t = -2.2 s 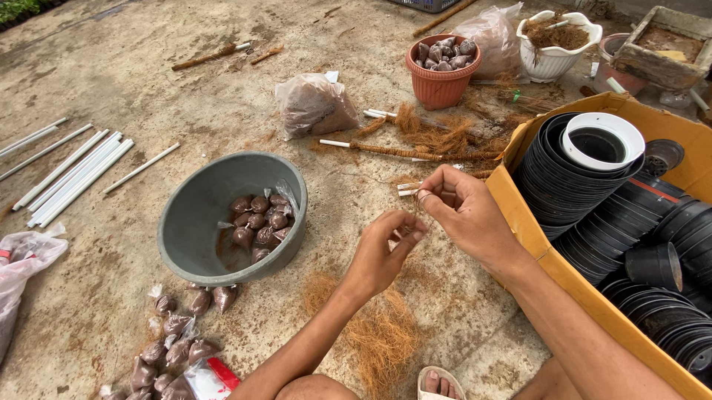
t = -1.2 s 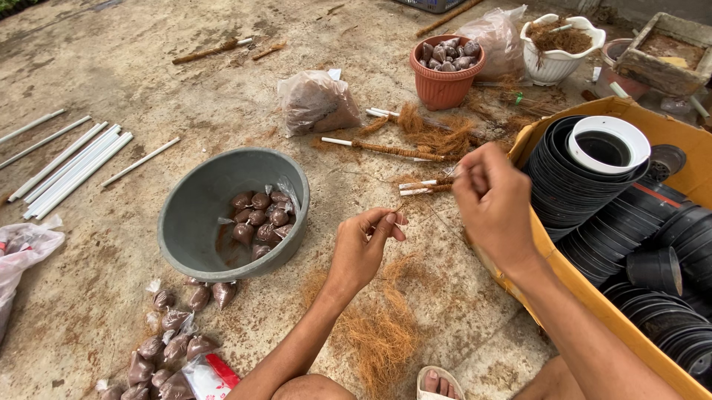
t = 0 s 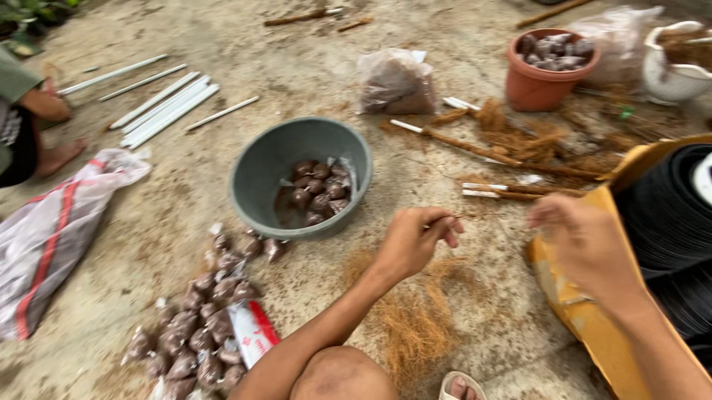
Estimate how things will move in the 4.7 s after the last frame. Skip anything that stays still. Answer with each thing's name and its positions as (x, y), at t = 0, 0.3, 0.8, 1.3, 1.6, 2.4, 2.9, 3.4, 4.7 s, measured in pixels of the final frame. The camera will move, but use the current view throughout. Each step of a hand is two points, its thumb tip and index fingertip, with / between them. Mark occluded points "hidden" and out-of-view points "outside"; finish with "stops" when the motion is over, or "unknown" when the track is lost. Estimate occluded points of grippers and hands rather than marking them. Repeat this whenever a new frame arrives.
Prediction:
thin dark thread: (458, 217) (469, 221) (445, 218) (450, 224) (462, 221) (485, 226) (480, 238) (480, 250) (476, 254)
left hand: (450, 220)/(459, 226) (449, 223)/(459, 231) (430, 222)/(438, 232) (436, 227)/(444, 239) (446, 228)/(450, 248) (468, 225)/(480, 226) (479, 230)/(478, 227) (477, 226)/(473, 227) (463, 217)/(465, 225)
right hand: (551, 221)/(538, 220) (618, 158)/(578, 194) outside unknown

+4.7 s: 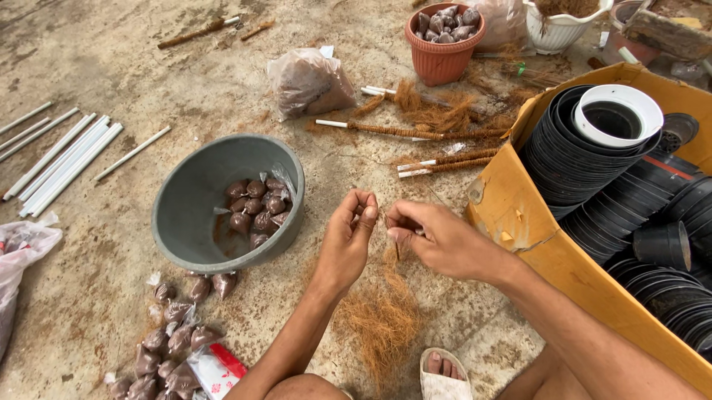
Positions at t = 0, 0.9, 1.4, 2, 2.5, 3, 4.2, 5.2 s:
thin dark thread: (394, 240) (396, 223) (407, 211) (421, 207) (399, 205) (380, 207) (405, 214) (405, 216)
left hand: (375, 208)/(379, 214) (379, 204)/(378, 210) (381, 213)/(382, 217) (352, 201)/(354, 186) (371, 205)/(371, 210) (354, 206)/(355, 215) (407, 220)/(419, 213) (387, 215)/(396, 206)
right hand: (393, 224)/(402, 229) (392, 219)/(398, 218) (407, 199)/(415, 202) (418, 198)/(422, 202) (473, 145)/(449, 169) (648, 89)/(600, 159) (410, 176)/(414, 210) (506, 114)/(504, 161)

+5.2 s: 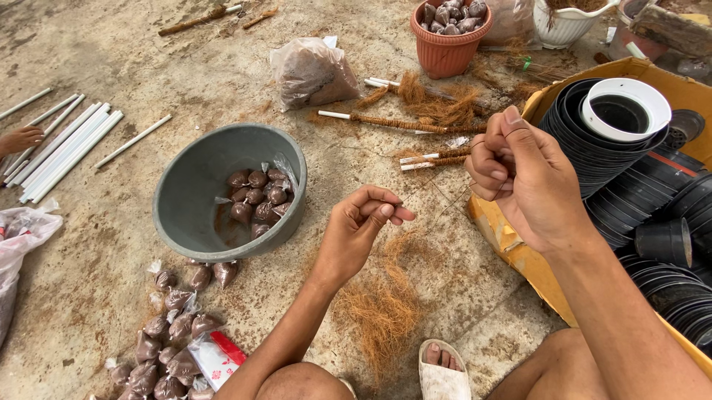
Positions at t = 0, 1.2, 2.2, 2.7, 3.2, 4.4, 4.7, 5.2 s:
thin dark thread: (409, 209) (401, 201) (389, 213) (391, 221) (389, 222) (392, 229) (403, 225) (424, 218)
left hand: (391, 208)/(400, 199) (388, 206)/(388, 212) (393, 209)/(389, 198) (397, 216)/(389, 208) (393, 212)/(386, 207) (381, 209)/(378, 210) (264, 175)/(270, 180) (416, 240)/(426, 243)
right hand: (516, 107)/(512, 155) (417, 197)/(420, 190) (399, 215)/(402, 208) (402, 211)/(404, 206) (404, 214)/(402, 209) (433, 192)/(436, 193) (455, 182)/(455, 181) (429, 182)/(425, 181)

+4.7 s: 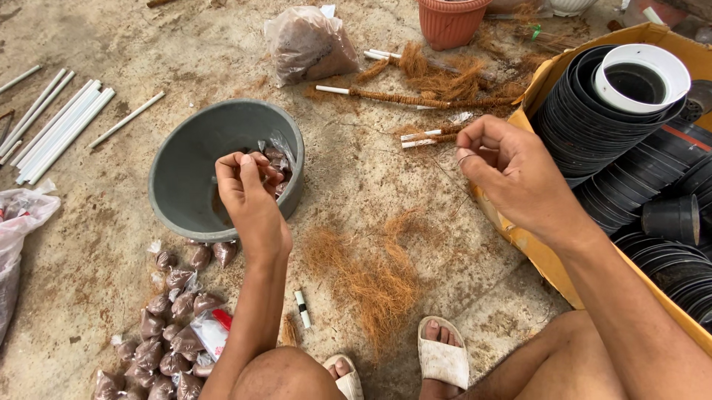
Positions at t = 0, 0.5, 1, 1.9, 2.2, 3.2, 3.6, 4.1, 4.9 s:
thin dark thread: (402, 204) (424, 196) hidden hidden hidden hidden hidden hidden hidden
white pipe with fiber-wrapped tip: (289, 333) (289, 333) (289, 333) (289, 333) (289, 333) (274, 358) (269, 301) (253, 340) (260, 324)
left hand: (257, 153)/(263, 158) (416, 220)/(426, 222) (383, 212)/(379, 227) (355, 286)/(352, 296) (347, 331)/(343, 339) (274, 323)/(265, 325) (262, 281)/(262, 270) (267, 296)/(273, 303) (271, 301)/(268, 288)
right hand: (457, 158)/(457, 157) (430, 159)/(425, 158) (444, 185)/(446, 185) (500, 245)/(496, 252) (502, 253)/(502, 260) (467, 279)/(476, 269) (346, 234)/(336, 236) (319, 307)/(314, 307) (271, 301)/(275, 279)

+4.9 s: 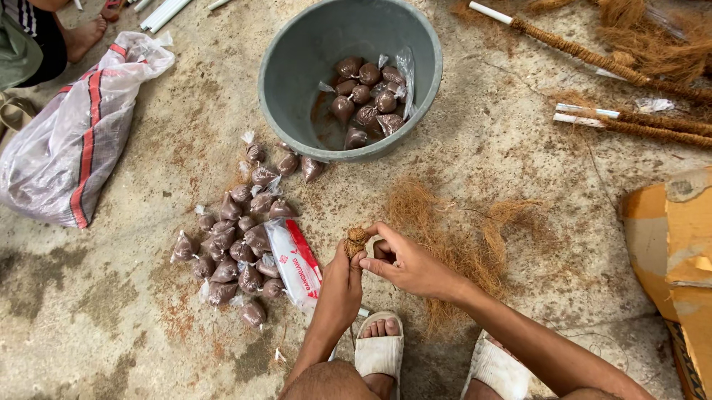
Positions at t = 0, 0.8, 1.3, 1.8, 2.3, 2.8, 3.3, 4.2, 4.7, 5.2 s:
white pipe with fiber-wrapped tip: (346, 283) (337, 309) (329, 310) (323, 295) (313, 279) (326, 226) (332, 215) (342, 273) stops
short white tube wound with black thread: (363, 312) (363, 312) (363, 312) (353, 296) (389, 319) (373, 299) (385, 301) stops
tuft of coconut fiber: (409, 202) (409, 202) (409, 202) (409, 202) (409, 202) (409, 202) (404, 194) (472, 210) (447, 190) (656, 242)
loose pile of coconut fiber: (462, 253) (462, 253) (462, 253) (462, 253) (462, 253) (462, 253) (462, 253) (463, 268) (471, 288) (471, 288)
left hand: (357, 257)/(356, 241) (347, 246)/(339, 251) (334, 243)/(329, 250) (327, 239)/(327, 245) (319, 211)/(316, 219) (332, 218)/(322, 225) (335, 222)/(319, 221) (465, 219)/(460, 198) (460, 211)/(442, 187) (566, 232)/(558, 179)
right hand: (363, 264)/(366, 235) (491, 230)/(500, 229) (373, 319)/(361, 296) (365, 309)/(360, 301) (396, 322)/(400, 314) (383, 293)/(381, 293) (410, 204)/(423, 176) (479, 225)/(492, 212) (544, 250)/(539, 246) (677, 232)/(639, 229)

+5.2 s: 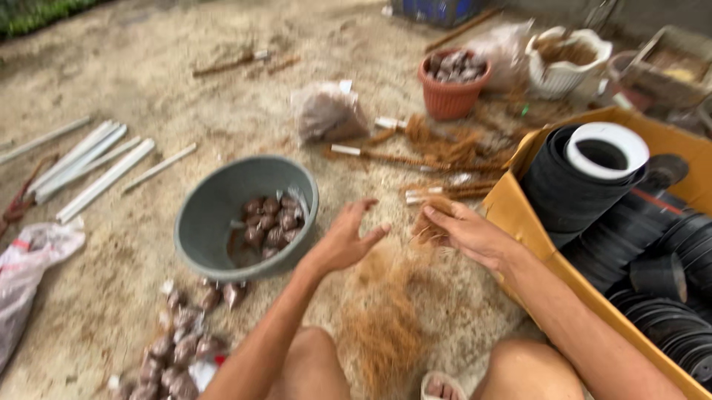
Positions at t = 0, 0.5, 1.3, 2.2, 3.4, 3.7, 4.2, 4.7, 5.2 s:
tuft of coconut fiber: (432, 220) (427, 180) (441, 181) (471, 149) (421, 206) (416, 200) (433, 184) (477, 172) (530, 142)
left hand: (386, 231)/(375, 207) (362, 209)/(367, 218) (402, 208)/(409, 205) (320, 205)/(314, 201) (401, 224)/(402, 211) (402, 221)/(406, 214) (419, 229)/(407, 191) (398, 216)/(400, 229) (332, 190)/(332, 195)
right hand: (426, 208)/(419, 216) (419, 173)/(412, 181) (435, 172)/(416, 178) (462, 157)/(451, 167) (426, 205)/(420, 205) (410, 200)/(419, 196) (427, 183)/(420, 182) (481, 157)/(473, 152) (536, 135)/(529, 132)

